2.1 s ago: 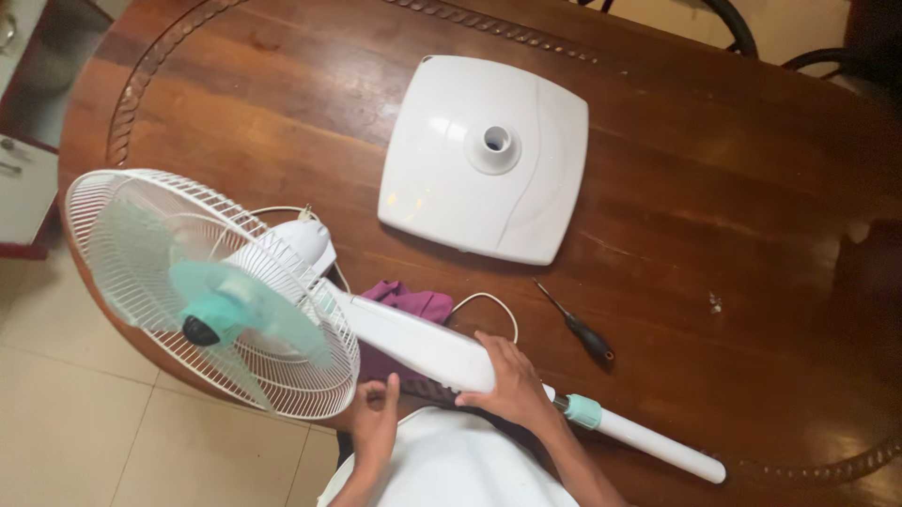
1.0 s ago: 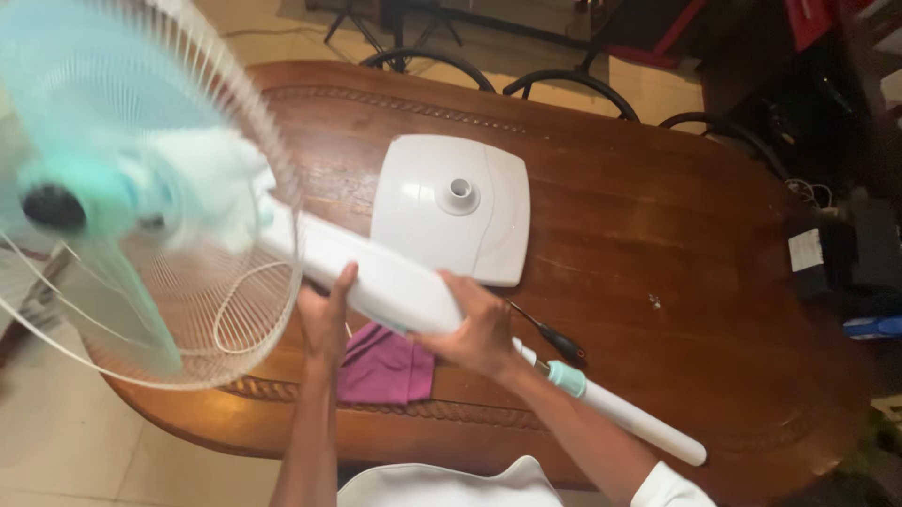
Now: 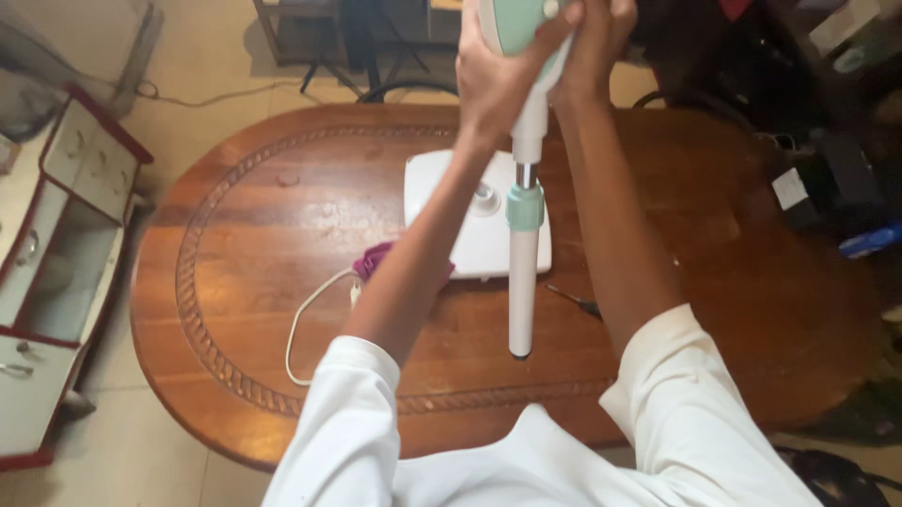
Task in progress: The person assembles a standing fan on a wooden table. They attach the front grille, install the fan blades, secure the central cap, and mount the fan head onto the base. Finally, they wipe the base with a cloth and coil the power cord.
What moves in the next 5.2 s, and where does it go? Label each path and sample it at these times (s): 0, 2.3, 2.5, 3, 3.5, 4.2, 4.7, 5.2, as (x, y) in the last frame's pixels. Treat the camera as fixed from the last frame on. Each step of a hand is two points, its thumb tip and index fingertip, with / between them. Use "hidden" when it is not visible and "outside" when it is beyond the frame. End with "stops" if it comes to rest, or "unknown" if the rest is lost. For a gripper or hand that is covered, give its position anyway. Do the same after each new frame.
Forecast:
white and mint standing fan with pole: (530, 99) (525, 34) (499, 108) (505, 22) (530, 9) outside outside outside
white power cord with plug: (303, 310) (384, 128) stops
left hand: (569, 22)/outside outside/(512, 15) outside/(506, 23) outside outside outside outside outside

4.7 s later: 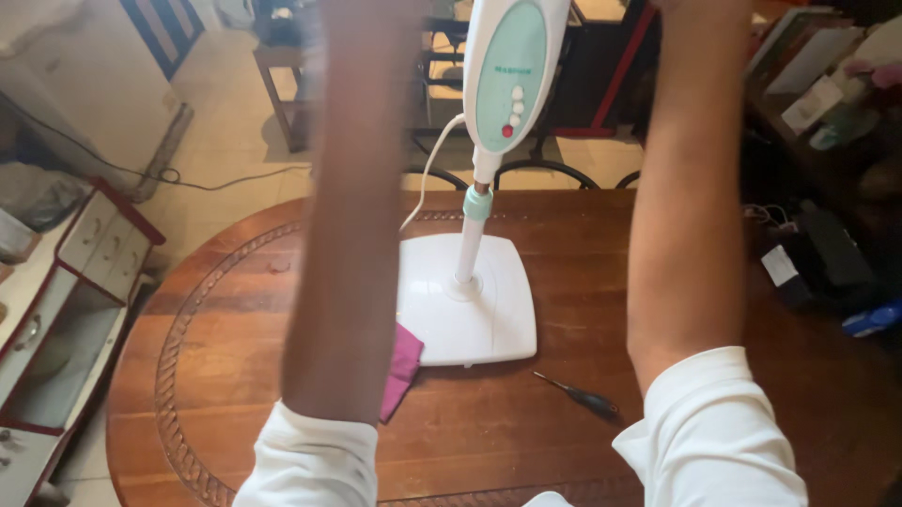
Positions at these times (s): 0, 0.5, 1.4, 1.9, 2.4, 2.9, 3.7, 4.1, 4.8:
white and mint standing fan with pole: (500, 113) (501, 99) (501, 98) (499, 122) (494, 128) (482, 136) (488, 142) (490, 145) (495, 206)
left hand: (413, 52)/(397, 55) outside outside (432, 69)/(452, 109) (495, 166)/(478, 130) (487, 171)/(466, 140) (505, 150)/(494, 138) (511, 148)/(498, 136) (351, 419)/(345, 410)

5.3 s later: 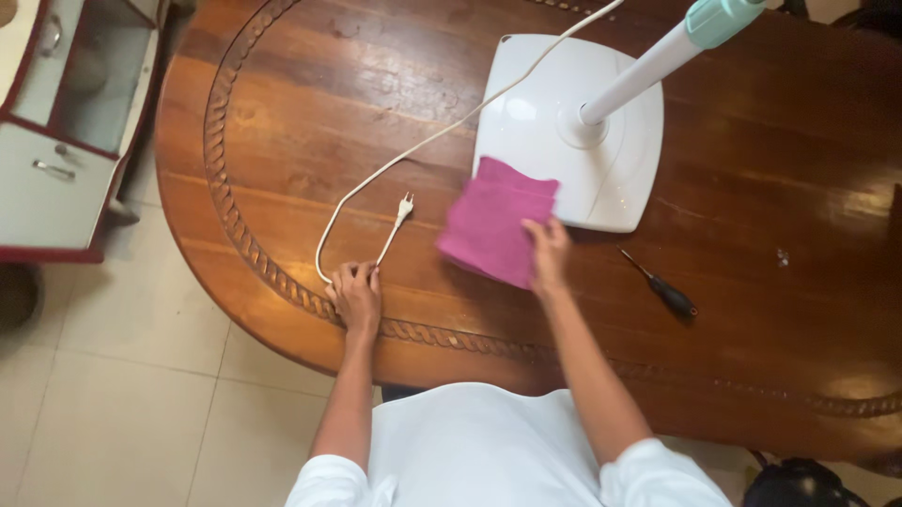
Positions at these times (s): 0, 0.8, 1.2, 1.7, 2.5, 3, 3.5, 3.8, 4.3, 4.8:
magenta cloth: (496, 223) (614, 215) (535, 99) (504, 12) outside (558, 9) (663, 42) (714, 12) outside outside
white power cord with plug: (388, 166) (428, 68) (487, 19) stops
left hand: (376, 271)/(371, 263) (505, 124)/(489, 95) (463, 192)/(465, 175) (450, 175)/(446, 159) (475, 163)/(459, 132) (474, 151)/(462, 129) (567, 85)/(567, 64) (579, 91)/(578, 60) (590, 92)/(584, 55) (585, 85)/(579, 50)
right hand: (525, 223)/(531, 208) (619, 255)/(627, 250) (507, 175)/(516, 142) (489, 99)/(506, 60) (499, 31)/(522, 9) (518, 159)/(536, 117) (547, 147)/(577, 107) (598, 135)/(611, 113) (595, 17)/outside (632, 79)/(649, 49)

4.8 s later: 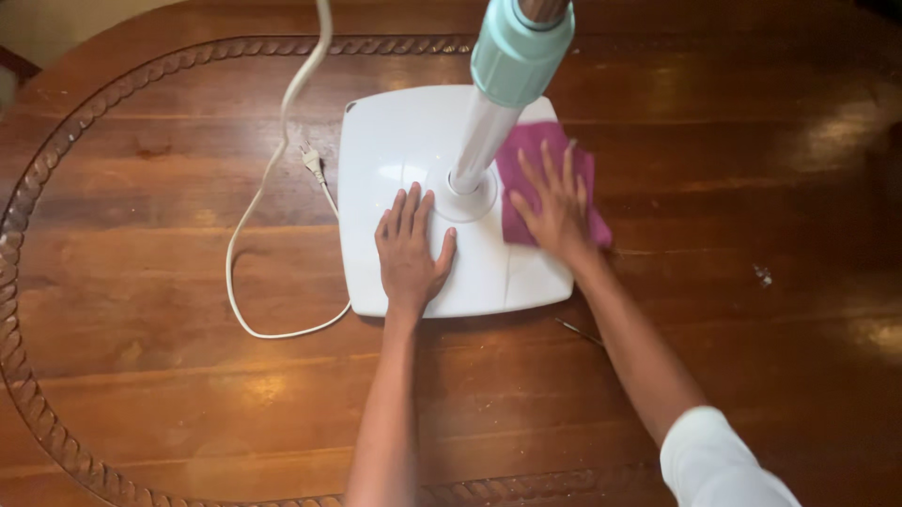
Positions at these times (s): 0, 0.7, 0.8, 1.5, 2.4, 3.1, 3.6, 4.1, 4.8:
magenta cloth: (550, 186) (476, 119) (483, 125) (459, 217) (516, 200) (498, 145) (490, 358) (446, 357) (484, 213)
left hand: (451, 231)/(427, 193) (453, 236)/(431, 200) (451, 237)/(431, 201) (410, 257)/(393, 231) (475, 382)/(476, 368) (472, 385)/(476, 372) (489, 397)/(448, 373) (412, 353)/(420, 333) (499, 234)/(513, 207)
right hand: (513, 197)/(524, 154) (442, 128)/(435, 116) (460, 109)/(445, 110) (430, 260)/(412, 230) (480, 218)/(525, 170) (476, 156)/(556, 120) (507, 336)/(515, 306) (528, 332)/(540, 302) (567, 423)/(558, 410)

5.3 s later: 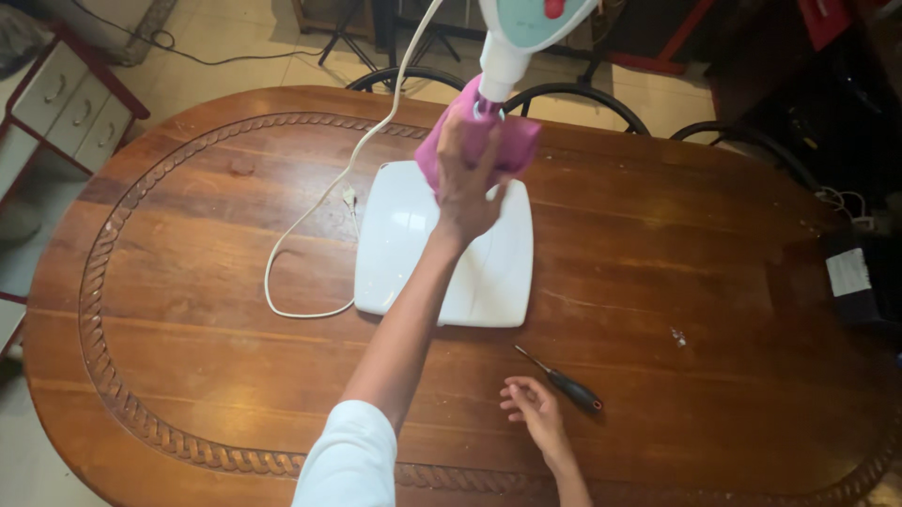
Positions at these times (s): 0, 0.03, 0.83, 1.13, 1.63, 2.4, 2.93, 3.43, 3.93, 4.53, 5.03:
magenta cloth: (472, 141) (470, 144) (448, 154) (463, 146) (411, 30) outside (524, 138) (697, 69) (467, 241) (425, 175) (402, 135)
white power cord with plug: (335, 183) (335, 183) (335, 183) (335, 183) (335, 183) (335, 183) (335, 183) (335, 183) (335, 183) (391, 169) (364, 249)
left hand: (502, 167)/(495, 131) (492, 168)/(480, 135) (444, 159)/(445, 141) (475, 142)/(447, 111) (471, 93)/(413, 35) outside (586, 132)/(583, 116) (455, 280)/(442, 260) (383, 215)/(384, 207) (370, 173)/(375, 157) (351, 244)/(356, 230)
right hand: (515, 387)/(507, 383) (515, 388)/(507, 384) (524, 395)/(517, 392) (519, 398)/(511, 396) (522, 300)/(512, 297) (533, 348)/(524, 343) (547, 338)/(543, 314) (685, 68)/(683, 57) (479, 223)/(486, 214) (472, 181)/(440, 142) (414, 107)/(433, 96)

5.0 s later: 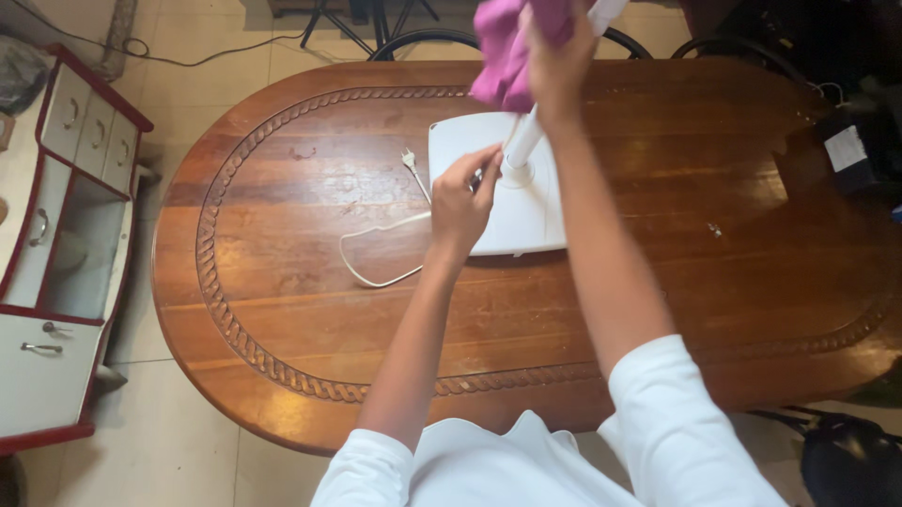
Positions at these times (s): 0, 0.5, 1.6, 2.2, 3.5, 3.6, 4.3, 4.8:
magenta cloth: (513, 49) (502, 87) (474, 137) (500, 247) (523, 242) (528, 261) (547, 298) (701, 232)
white power cord with plug: (472, 176) (464, 164) (453, 229) (489, 167) (426, 169) (416, 167) (422, 207) (427, 232)
left hand: (496, 159)/(495, 146) (464, 174)/(458, 175) (438, 230)/(441, 216) (502, 108)/(513, 120) (424, 163)/(453, 169) (417, 164)/(442, 176) (427, 199)/(445, 213) (451, 221)/(471, 231)
right hand: (531, 15)/(546, 3) (505, 87)/(516, 63) (502, 114)/(480, 98) (490, 255)/(489, 233) (522, 253)/(517, 240) (529, 268)/(524, 254) (554, 312)/(546, 297) (693, 223)/(700, 222)

